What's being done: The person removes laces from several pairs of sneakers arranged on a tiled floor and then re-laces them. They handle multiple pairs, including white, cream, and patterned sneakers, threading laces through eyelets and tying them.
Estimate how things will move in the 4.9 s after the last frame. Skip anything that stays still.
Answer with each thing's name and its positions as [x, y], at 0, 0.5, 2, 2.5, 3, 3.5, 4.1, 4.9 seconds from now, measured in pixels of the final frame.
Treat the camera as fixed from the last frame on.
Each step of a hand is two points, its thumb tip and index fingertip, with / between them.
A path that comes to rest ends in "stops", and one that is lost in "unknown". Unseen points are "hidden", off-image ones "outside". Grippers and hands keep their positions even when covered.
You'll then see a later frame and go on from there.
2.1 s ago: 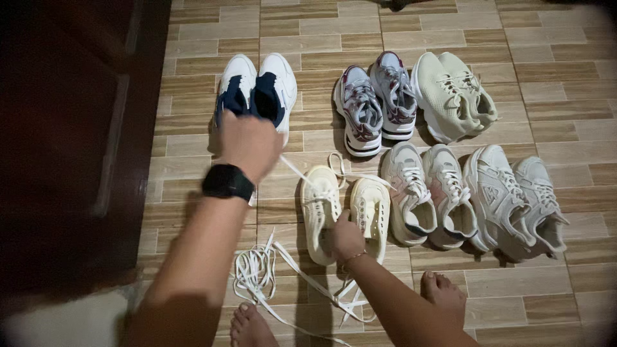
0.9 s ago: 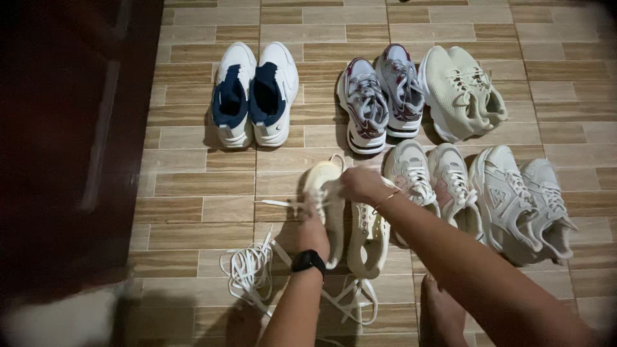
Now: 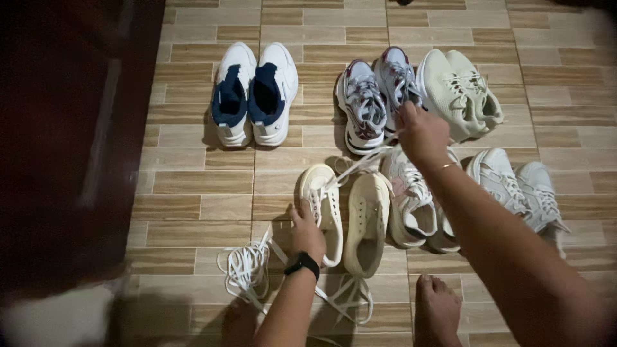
cream canvas sneaker: [323, 212] [322, 213] [324, 212] [325, 213] [320, 220] [329, 241] stops
off-white shoelace: [362, 164] [339, 179] [333, 196] [329, 157] hidden [371, 140] outside [367, 268]
left hand: [311, 230]/[303, 198] [321, 200]/[318, 197] [325, 214]/[311, 207] [317, 207]/[295, 190] [322, 222]/[299, 204] [380, 188]/[346, 198] [372, 218]/[359, 218] [351, 247]/[341, 243]
right hand: [394, 118]/[400, 120] [334, 223]/[339, 217] [327, 196]/[328, 191] [337, 117]/[336, 125] outside unknown

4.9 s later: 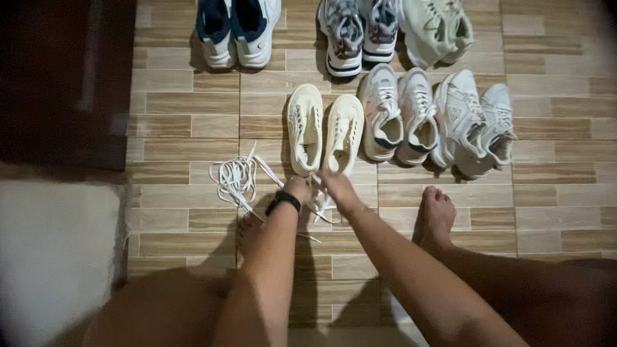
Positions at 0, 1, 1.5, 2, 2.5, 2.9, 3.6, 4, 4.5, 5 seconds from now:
cream canvas sneaker: [305, 129] [286, 171] [217, 153] [212, 165] [216, 167] [218, 179] stops
cream canvas sneaker: [343, 137] [320, 179] [250, 161] [248, 180] stops
off-white shoelace: [323, 198] [308, 228] stops
white and pink sneaker: [382, 113] [382, 113] [382, 113] [382, 113] [382, 113] [382, 113] [367, 161] [333, 174] [327, 174] [325, 168]
white and pink sneaker: [417, 116] [417, 116] [417, 116] [417, 116] [417, 116] [417, 116] [402, 156] [365, 169] [359, 166] [359, 166]
white shoelace: [387, 101] [387, 101] [387, 101] [387, 101] [387, 101] [387, 101] [387, 101] [387, 101] [327, 166] [324, 165]
left hand: [314, 190]/[307, 190] [303, 193]/[296, 187] [237, 181]/[224, 168] [230, 180]/[218, 174] [237, 184]/[223, 179] [294, 171]/[287, 152] [374, 193]/[370, 189] [346, 213]/[341, 200] [338, 219]/[339, 214] [320, 198]/[317, 190]
right hand: [320, 172]/[316, 176] [326, 199]/[334, 195] [251, 171]/[258, 169] [239, 243]/[231, 218] [245, 242]/[247, 236] [302, 189]/[300, 172] [385, 199]/[385, 189] [356, 206]/[357, 203] [335, 176]/[332, 175] [330, 189]/[334, 178]

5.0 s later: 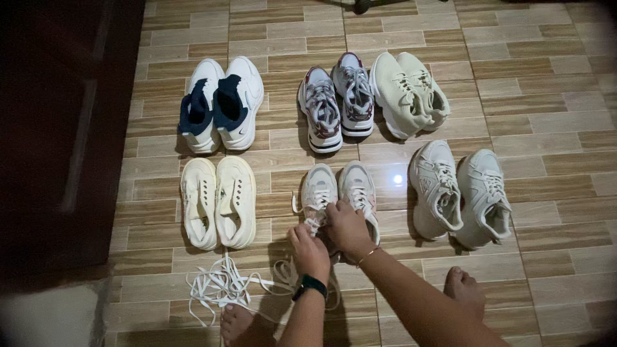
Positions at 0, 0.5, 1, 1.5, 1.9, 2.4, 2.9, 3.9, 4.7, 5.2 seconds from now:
white shoelace: [317, 207] [317, 208] [320, 206] [321, 203] [319, 199] [308, 207] [321, 199] [318, 199] [322, 197] [337, 211]
left hand: [313, 236]/[310, 226] [312, 236]/[305, 211] [321, 223]/[317, 220] [322, 212]/[317, 209] [318, 206]/[308, 194] [290, 209]/[281, 196] [308, 220]/[305, 209] [311, 202]/[312, 203] [318, 214]/[313, 200] [316, 217]/[315, 210]
right hand: [325, 227]/[330, 214] [328, 213]/[327, 218] [335, 213]/[336, 213] [327, 221]/[331, 211] [337, 223]/[340, 205] [335, 226]/[342, 212] [324, 215]/[330, 212] [323, 205]/[329, 204] [323, 200]/[334, 214] [344, 165]/[350, 165]

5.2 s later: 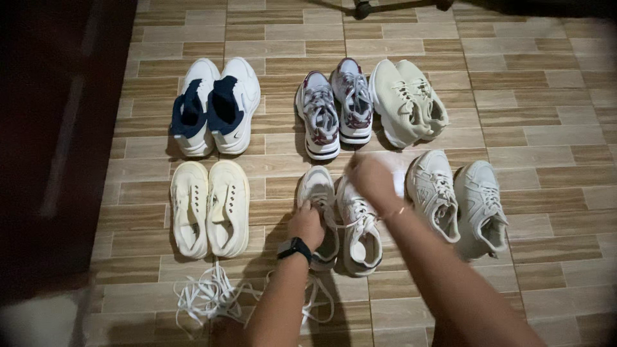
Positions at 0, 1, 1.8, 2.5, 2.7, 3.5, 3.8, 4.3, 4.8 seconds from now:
white and pink sneaker: [319, 215] [327, 214] [334, 217] [332, 213] [333, 212] [329, 214] [330, 214] [328, 218] [330, 219]
white shoelace: [335, 217] [333, 208] [317, 198] [325, 202] [326, 201] [324, 206] [325, 207] [340, 206] [336, 207]
left hand: [314, 223]/[314, 215] [336, 211]/[324, 213] [319, 199]/[319, 188] [327, 220]/[324, 198] [325, 214]/[319, 199] [316, 220]/[309, 205] [320, 216]/[313, 211] [316, 215]/[310, 215] [330, 222]/[325, 213]
right hand: [346, 170]/[351, 170] [342, 221]/[345, 221] [333, 196]/[335, 192] [337, 198]/[343, 202] [334, 201]/[338, 206] [337, 211]/[342, 211] [337, 204]/[337, 212] [367, 172]/[368, 168] [340, 220]/[348, 222]

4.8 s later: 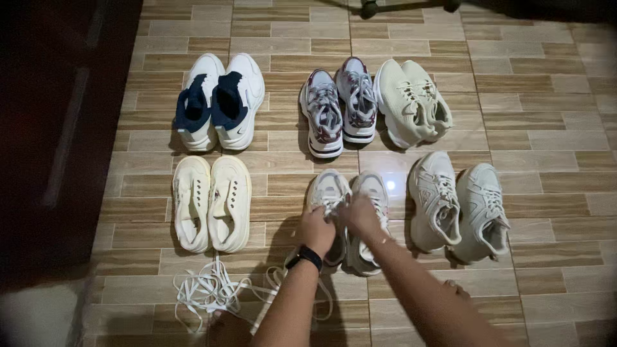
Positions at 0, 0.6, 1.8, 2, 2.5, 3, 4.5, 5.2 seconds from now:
white shoelace: [335, 203] [342, 192] [328, 195] [329, 193] [319, 192] [327, 198] [326, 182] [328, 190]
left hand: [328, 218]/[324, 209] [334, 198]/[325, 195] [324, 207]/[321, 200] [330, 214]/[320, 198] [327, 220]/[318, 195] [328, 218]/[328, 201] [336, 202]/[330, 196] [330, 214]/[324, 210]
right hand: [338, 217]/[346, 219] [341, 222]/[346, 202] [335, 206]/[337, 205] [333, 205]/[335, 203] [324, 200]/[331, 200] [324, 187]/[339, 187] [340, 221]/[343, 214] [335, 223]/[339, 218]

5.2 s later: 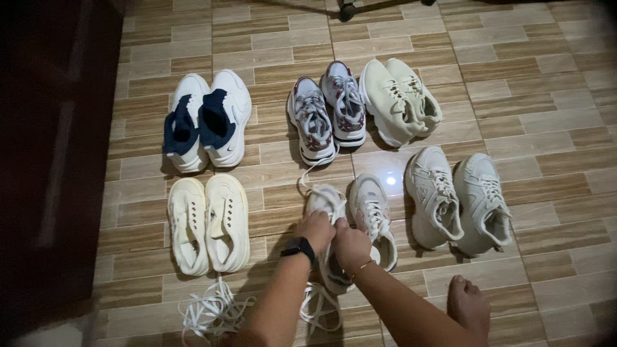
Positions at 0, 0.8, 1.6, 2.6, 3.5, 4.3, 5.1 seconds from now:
white shoelace: [326, 202] [309, 228] [321, 206] [333, 192] [325, 197] [317, 205] [305, 218]
left hand: [330, 227]/[324, 223] [289, 214]/[286, 214] [328, 226]/[326, 211] [334, 220]/[325, 210] [326, 213]/[330, 206] [301, 194]/[289, 189] [348, 248]/[328, 226]
right hand: [337, 235]/[340, 230] [344, 239]/[346, 234] [335, 226]/[334, 219] [357, 161]/[356, 157] [343, 242]/[354, 224] [342, 237]/[348, 237] [333, 224]/[334, 215]

